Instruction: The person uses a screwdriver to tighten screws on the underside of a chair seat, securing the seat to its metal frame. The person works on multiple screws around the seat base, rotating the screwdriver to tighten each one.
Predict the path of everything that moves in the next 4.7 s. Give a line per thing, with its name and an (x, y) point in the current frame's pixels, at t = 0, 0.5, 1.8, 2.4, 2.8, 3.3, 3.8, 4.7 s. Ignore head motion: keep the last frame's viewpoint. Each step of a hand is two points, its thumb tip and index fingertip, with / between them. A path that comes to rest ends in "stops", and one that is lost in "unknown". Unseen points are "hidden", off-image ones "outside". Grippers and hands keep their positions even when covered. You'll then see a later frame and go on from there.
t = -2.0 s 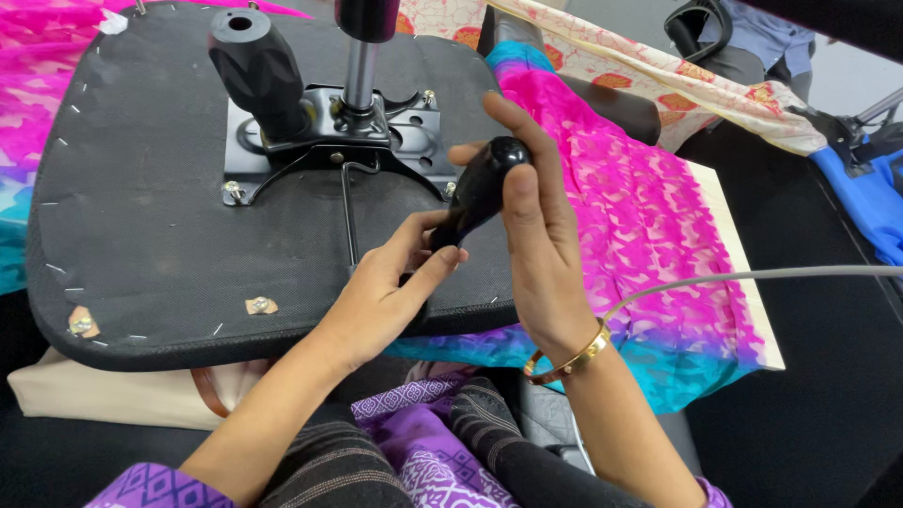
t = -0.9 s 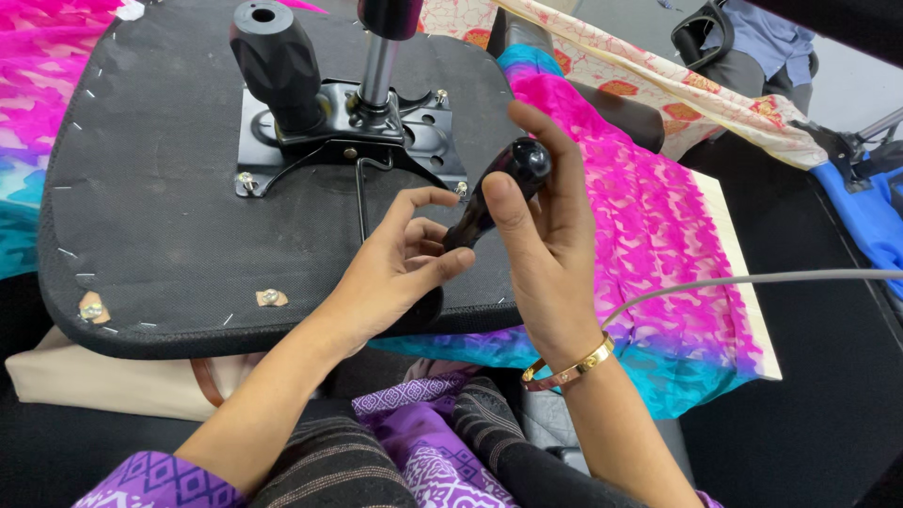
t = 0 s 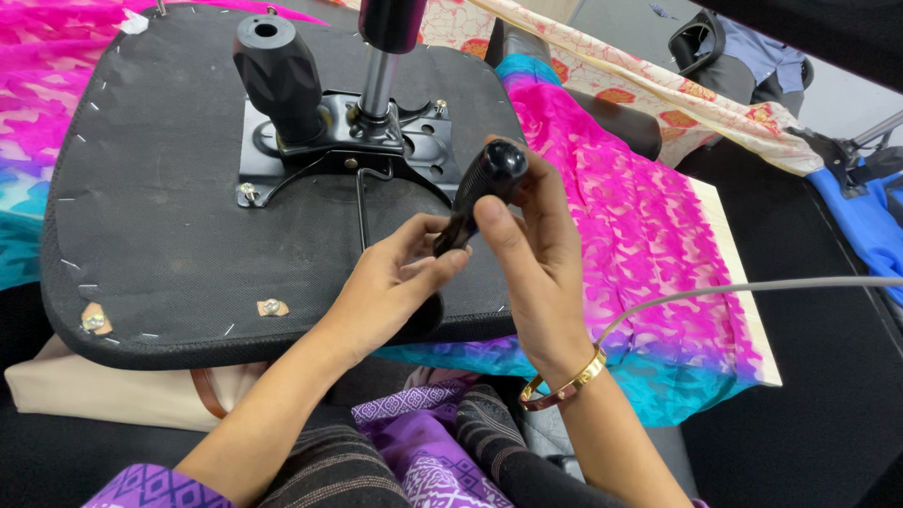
black-handled screwdriver: (476, 195) (480, 194) (474, 188) (459, 188) (458, 210) (507, 199) (510, 220) (465, 252)
left hand: (462, 256)/(463, 233) (456, 252)/(472, 224) (457, 254)/(461, 227) (456, 259)/(464, 232) (460, 276)/(451, 246) (478, 280)/(468, 231) (443, 303)/(414, 295) (438, 217)/(436, 216)
right hand: (484, 208)/(497, 153) (514, 191)/(503, 152) (474, 210)/(491, 148) (460, 224)/(469, 168) (433, 245)/(445, 188) (525, 211)/(519, 173) (506, 233)/(525, 213) (452, 272)/(473, 256)

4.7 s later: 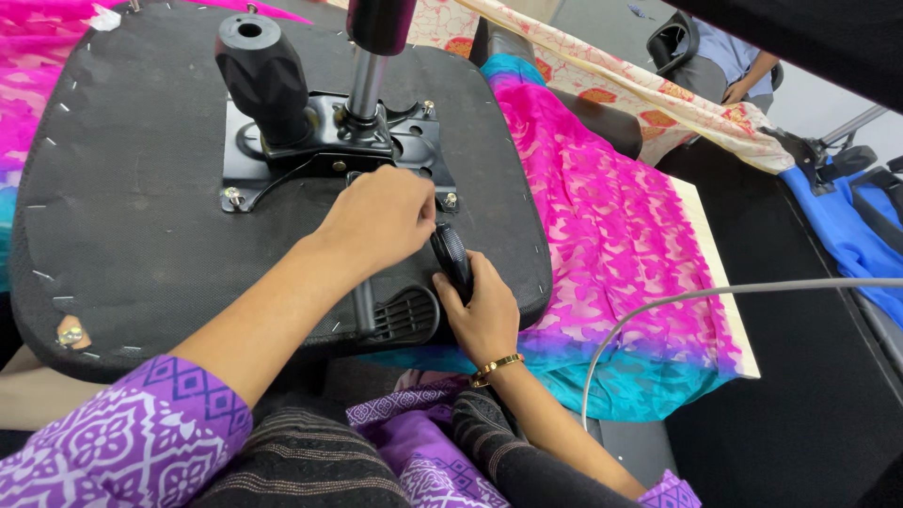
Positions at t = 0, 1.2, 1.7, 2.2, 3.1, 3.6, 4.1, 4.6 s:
black-handled screwdriver: (450, 254) (499, 159) (267, 188) (264, 209) (248, 229) (207, 220) (247, 210) (239, 265)
left hand: (423, 220)/(420, 219) (253, 304)/(258, 277) (269, 317)/(259, 289) (262, 316)/(250, 290) (257, 315)/(253, 296) (261, 321)/(255, 303) (275, 323)/(262, 311) (280, 328)/(259, 316)
right hand: (437, 275)/(459, 258) (472, 150)/(487, 126) (207, 202)/(313, 80) (180, 230)/(241, 112) (158, 248)/(191, 156) (128, 221)/(138, 186) (216, 133)/(176, 148) (132, 139)/(191, 258)

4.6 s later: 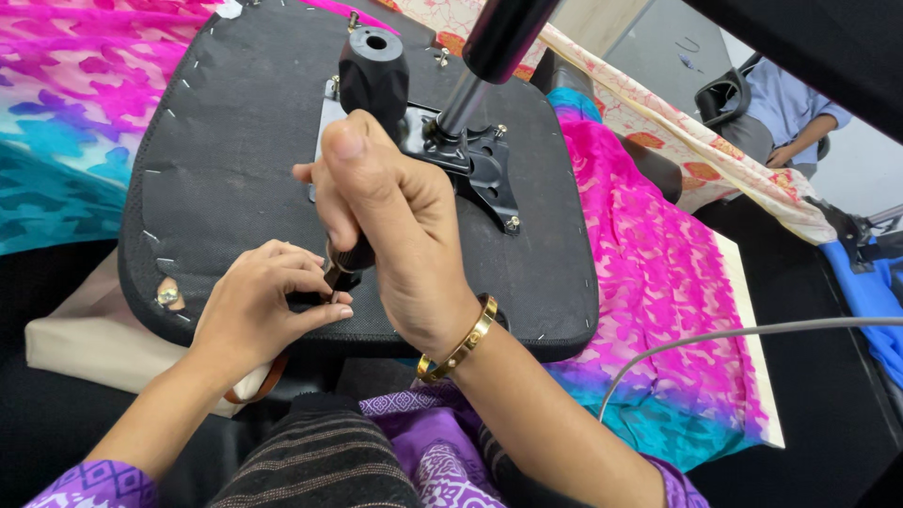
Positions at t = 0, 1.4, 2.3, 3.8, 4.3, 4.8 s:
black-handled screwdriver: (347, 254) (308, 427) (324, 371) (348, 237) (354, 227) (365, 222)
left hand: (348, 316)/(330, 302) (345, 314)/(342, 298) (325, 312)/(320, 298) (353, 301)/(366, 294) (361, 297)/(362, 299) (353, 302)/(362, 295)
right hand: (358, 142)/(350, 245) (375, 188)/(326, 236) (365, 324)/(291, 375) (388, 171)/(339, 190) (354, 179)/(349, 162) (405, 173)/(356, 174)

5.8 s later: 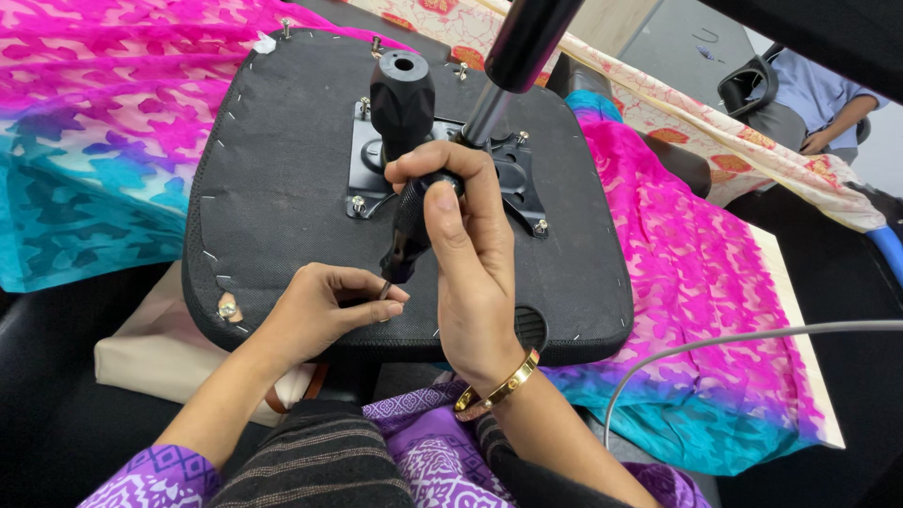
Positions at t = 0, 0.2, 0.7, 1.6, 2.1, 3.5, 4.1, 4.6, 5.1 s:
right hand: (442, 191)/(413, 167) (461, 187)/(426, 177) (458, 190)/(406, 175) (470, 184)/(414, 176) (463, 181)/(436, 150) (409, 207)/(421, 165) (469, 196)/(439, 158) (453, 181)/(442, 139) (445, 183)/(438, 147)

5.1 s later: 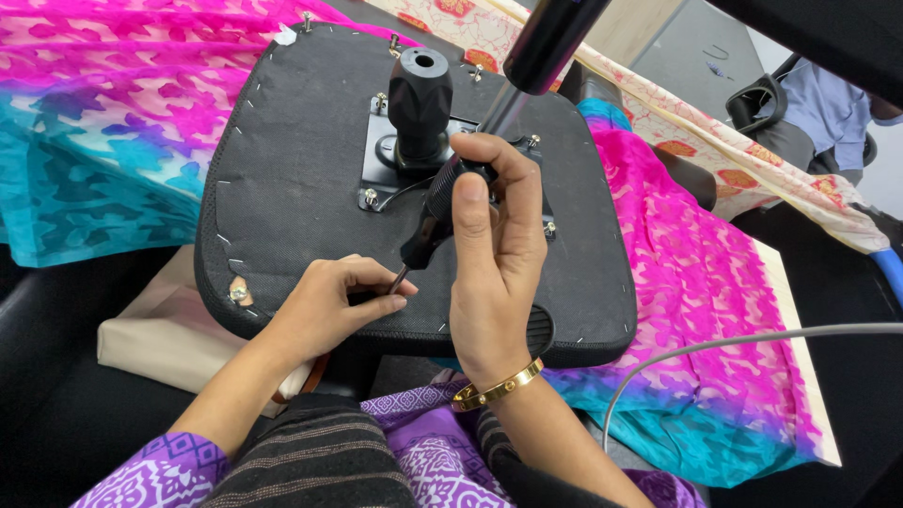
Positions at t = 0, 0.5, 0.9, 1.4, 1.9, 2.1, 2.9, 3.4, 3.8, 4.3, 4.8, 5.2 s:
right hand: (469, 183)/(463, 147) (454, 185)/(456, 150) (439, 187)/(459, 162) (437, 197)/(462, 146) (467, 191)/(462, 149) (465, 189)/(466, 152) (486, 192)/(470, 142) (481, 195)/(439, 159) (454, 183)/(439, 173) (456, 192)/(456, 166) (476, 193)/(466, 160) (484, 195)/(459, 167)

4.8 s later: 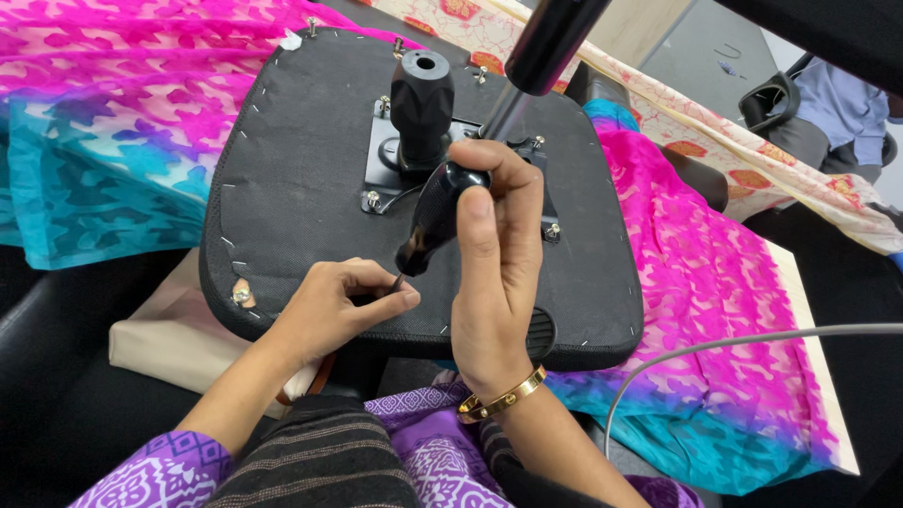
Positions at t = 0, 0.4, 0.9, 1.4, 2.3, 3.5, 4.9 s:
right hand: (471, 191)/(462, 159) (479, 194)/(455, 165) (494, 199)/(468, 172) (486, 195)/(472, 173) (438, 205)/(470, 183) (464, 197)/(478, 160) (473, 199)/(473, 158)

